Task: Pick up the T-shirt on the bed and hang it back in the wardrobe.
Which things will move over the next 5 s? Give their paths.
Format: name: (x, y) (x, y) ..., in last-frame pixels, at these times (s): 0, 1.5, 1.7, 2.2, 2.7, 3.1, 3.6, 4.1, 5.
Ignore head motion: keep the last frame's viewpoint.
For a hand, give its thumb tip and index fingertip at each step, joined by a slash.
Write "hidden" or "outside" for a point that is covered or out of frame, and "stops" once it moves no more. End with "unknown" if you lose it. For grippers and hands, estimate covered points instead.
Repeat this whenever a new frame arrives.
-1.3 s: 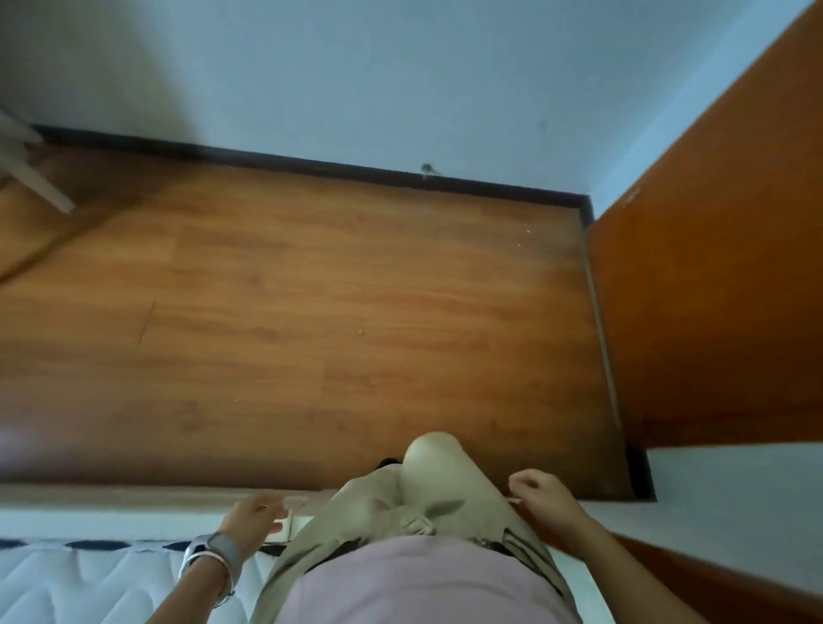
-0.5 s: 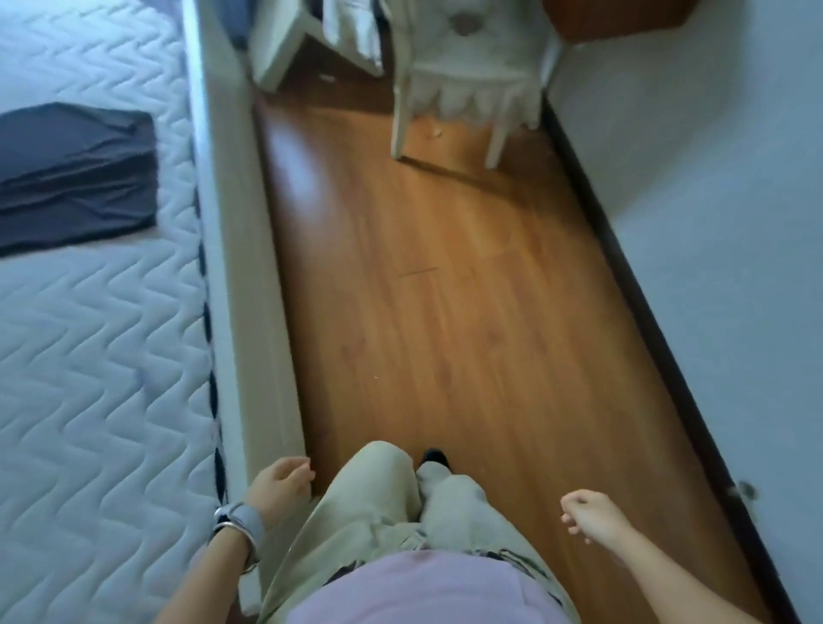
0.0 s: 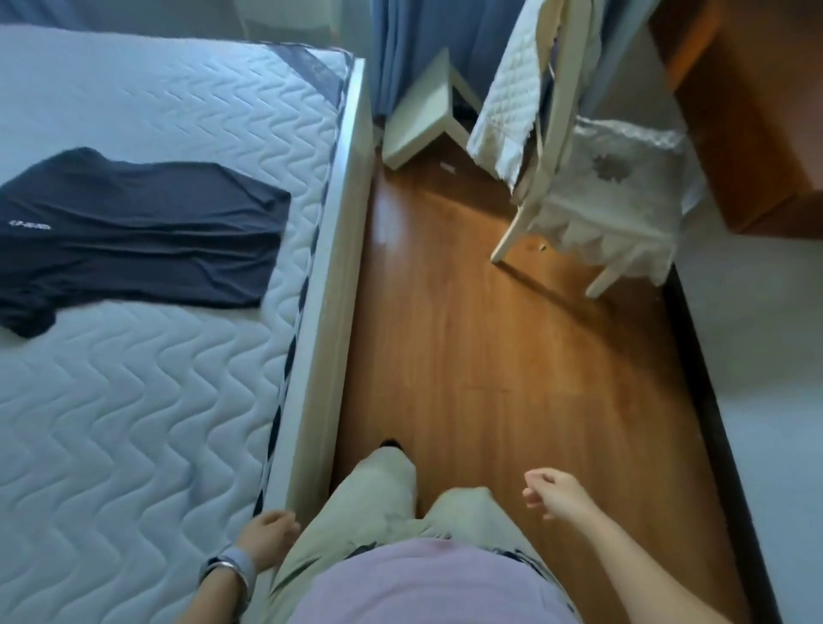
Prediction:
black Li-Ning T-shirt on blue hanger: (122, 238) (122, 238) (122, 238) (122, 238) (122, 238) (96, 241) (104, 223) (86, 177) outside
left hand: (294, 526)/(297, 527) (287, 258)/(296, 267) (279, 251)/(288, 262) (156, 195)/(158, 203) (68, 207)/(46, 224) (80, 217)/(60, 229) (67, 211)/(51, 221) outside unknown
right hand: (531, 477)/(523, 481) (404, 143)/(402, 147) (371, 134)/(370, 140) (206, 112)/(206, 122) (44, 156)/(44, 163) (16, 183)/(17, 181) (23, 166)/(43, 175) (16, 127)/(38, 128) unknown

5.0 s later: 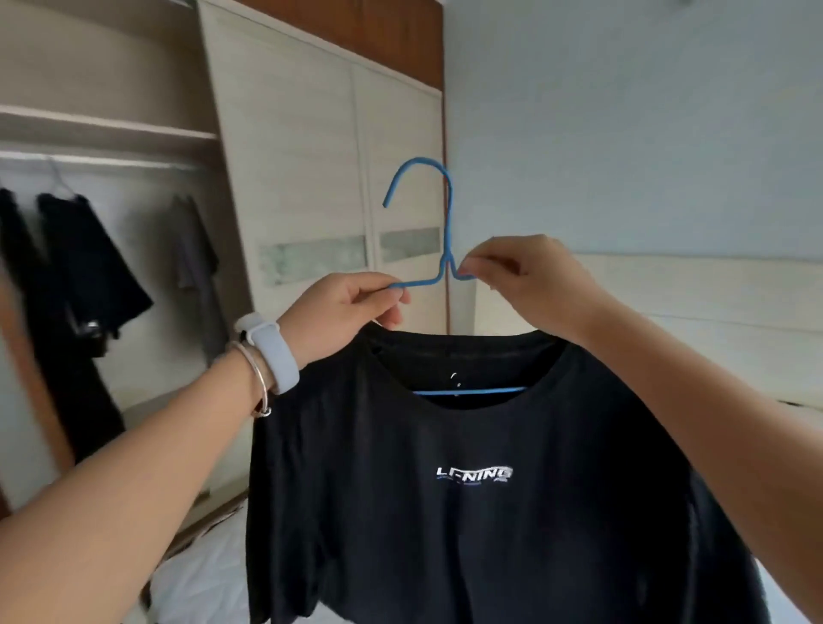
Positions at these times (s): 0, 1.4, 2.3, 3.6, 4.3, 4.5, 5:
black Li-Ning T-shirt on blue hanger: (476, 515) outside (74, 391) (184, 308) (159, 267) (153, 248) (154, 228)
left hand: (400, 289)/(415, 303) outside (9, 289)/(15, 293) (163, 291)/(164, 296) (139, 198)/(145, 200) (136, 183)/(142, 186) (147, 178)/(151, 182)
right hand: (469, 255)/(455, 270) outside (69, 276)/(64, 278) (169, 251)/(166, 255) (142, 216)/(144, 211) (149, 214)/(149, 214) (150, 189)/(148, 191)

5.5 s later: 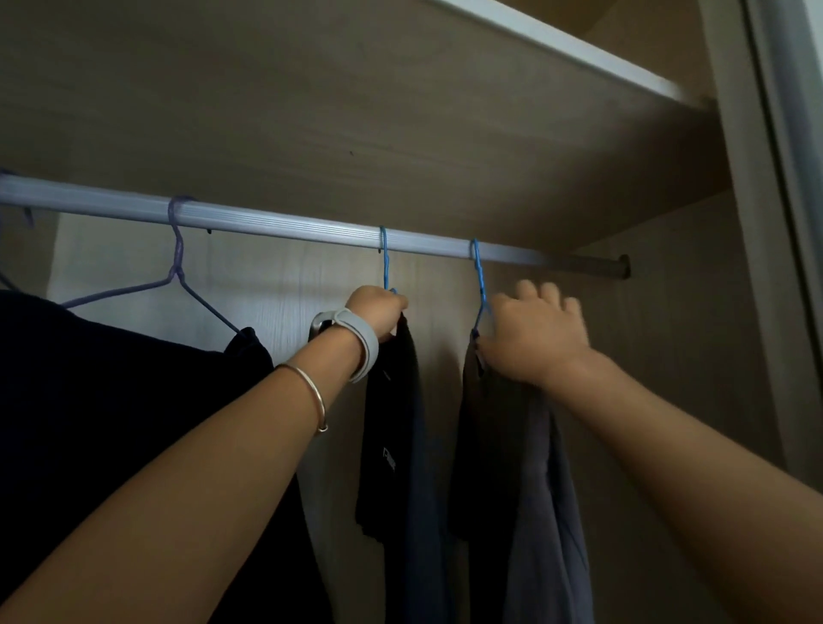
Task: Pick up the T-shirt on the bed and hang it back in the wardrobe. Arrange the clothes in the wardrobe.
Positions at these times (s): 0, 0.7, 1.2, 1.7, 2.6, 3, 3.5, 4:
black Li-Ning T-shirt on blue hanger: (405, 482) (369, 530) (356, 504) (356, 504) (356, 504) (356, 504) (333, 537) outside
gray cat-print T-shirt on blue hanger: (521, 495) (547, 504) (553, 442) stops
navy shirt on purple hanger: (116, 431) (116, 431) (116, 431) (120, 557) outside outside outside outside
left hand: (404, 306)/(410, 312) (361, 322)/(358, 338) (78, 269)/(108, 235) outside outside outside outside outside
right hand: (480, 329)/(494, 305) (532, 344)/(533, 351) (295, 266)/(278, 269) outside/(62, 313) outside (135, 309)/(166, 355) (377, 329)/(393, 351) (84, 323)/(76, 339)

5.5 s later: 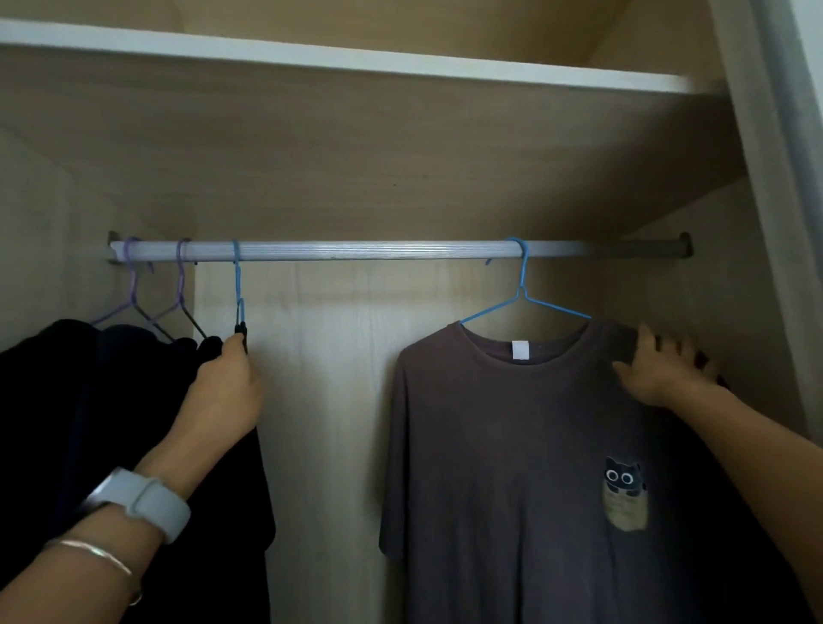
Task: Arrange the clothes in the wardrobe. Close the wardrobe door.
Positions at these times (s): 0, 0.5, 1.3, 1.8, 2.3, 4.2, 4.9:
black Li-Ning T-shirt on blue hanger: (238, 502) (239, 492) (219, 503) (196, 501) (180, 528) outside hidden
gray cat-print T-shirt on blue hanger: (540, 489) (548, 468) (379, 478) (323, 487) (318, 501) outside outside
black garment on purple hanger: (39, 425) (39, 425) (39, 425) (39, 425) (39, 425) outside outside
left hand: (245, 363)/(233, 327) (252, 363)/(242, 333) (238, 348)/(228, 360) (196, 364)/(199, 374) (200, 367)/(197, 364) outside unknown
right hand: (615, 358)/(649, 323) (606, 352)/(639, 321) (370, 338)/(370, 349) (290, 346)/(295, 351) (275, 356)/(276, 350) outside unknown

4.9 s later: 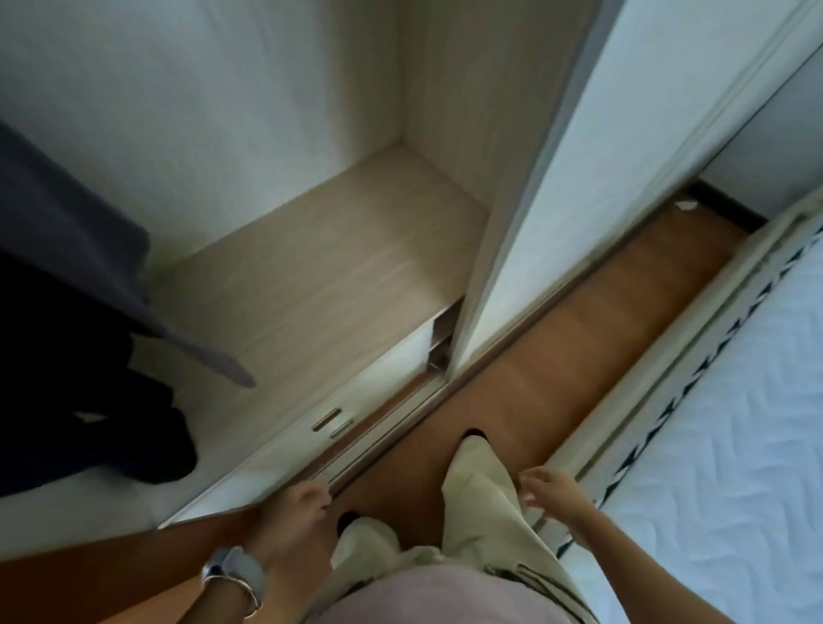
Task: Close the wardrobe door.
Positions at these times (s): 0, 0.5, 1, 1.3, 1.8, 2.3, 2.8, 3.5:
sliding wardrobe door with glass strip: (630, 142) (630, 142) (630, 142) outside outside outside outside outside
left hand: (323, 500)/(328, 511) (432, 388)/(431, 391) (488, 303)/(476, 278) (563, 193)/(505, 192) (573, 149)/(523, 129) (458, 226)/(383, 221) (181, 392)/(11, 414) outside
right hand: (525, 483)/(516, 488) (664, 398)/(654, 405) (667, 306)/(656, 311) (694, 82)/(672, 79) outside (469, 82)/outside outside unknown

